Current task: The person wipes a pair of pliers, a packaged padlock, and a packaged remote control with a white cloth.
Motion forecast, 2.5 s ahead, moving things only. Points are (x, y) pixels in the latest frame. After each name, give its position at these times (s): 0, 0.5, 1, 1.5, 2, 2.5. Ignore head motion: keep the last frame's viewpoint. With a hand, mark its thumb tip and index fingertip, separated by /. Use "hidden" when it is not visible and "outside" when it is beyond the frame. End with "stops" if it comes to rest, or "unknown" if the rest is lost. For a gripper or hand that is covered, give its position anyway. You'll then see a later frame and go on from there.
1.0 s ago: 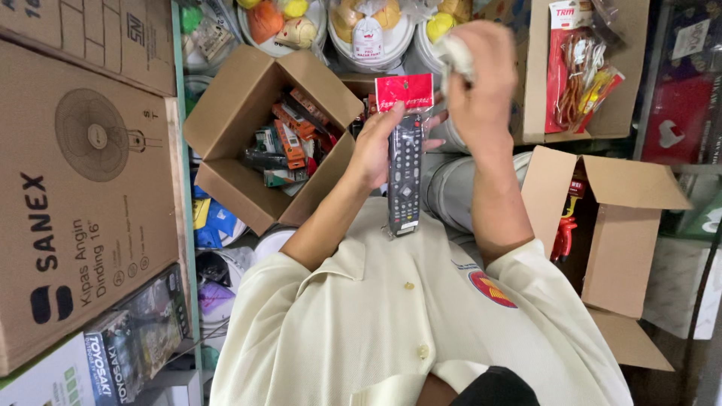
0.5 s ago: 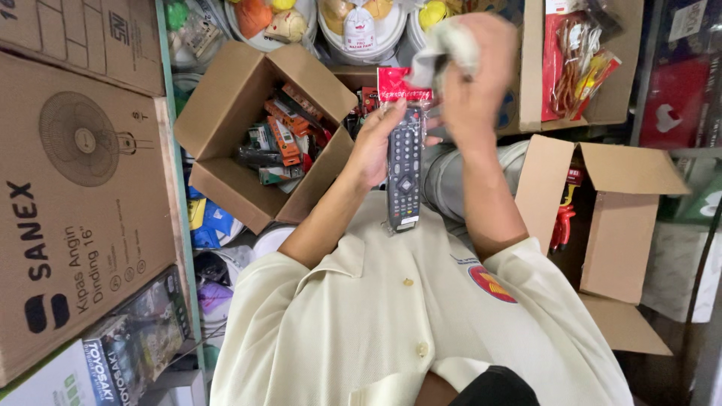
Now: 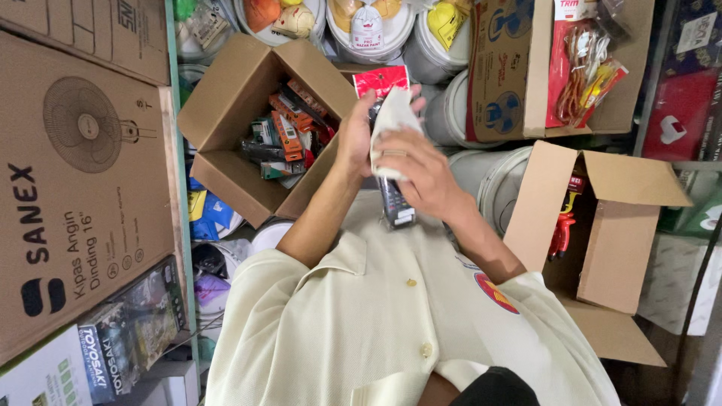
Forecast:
packaged black remote control with red header: (389, 147) (391, 126) (378, 114) (380, 111) (365, 90) (354, 77)
white cloth: (394, 126) (421, 105) (420, 119) (396, 115) (431, 186) (414, 187)
left hand: (370, 93)/(411, 93) (367, 67)/(419, 65) (345, 55)/(392, 38) (360, 57)/(404, 49) (311, 32)/outside (285, 47)/outside
right hand: (401, 171)/(381, 163) (429, 130)/(424, 109) (421, 136)/(420, 123) (412, 168)/(393, 159) (444, 182)/(412, 131) (444, 170)/(398, 141)

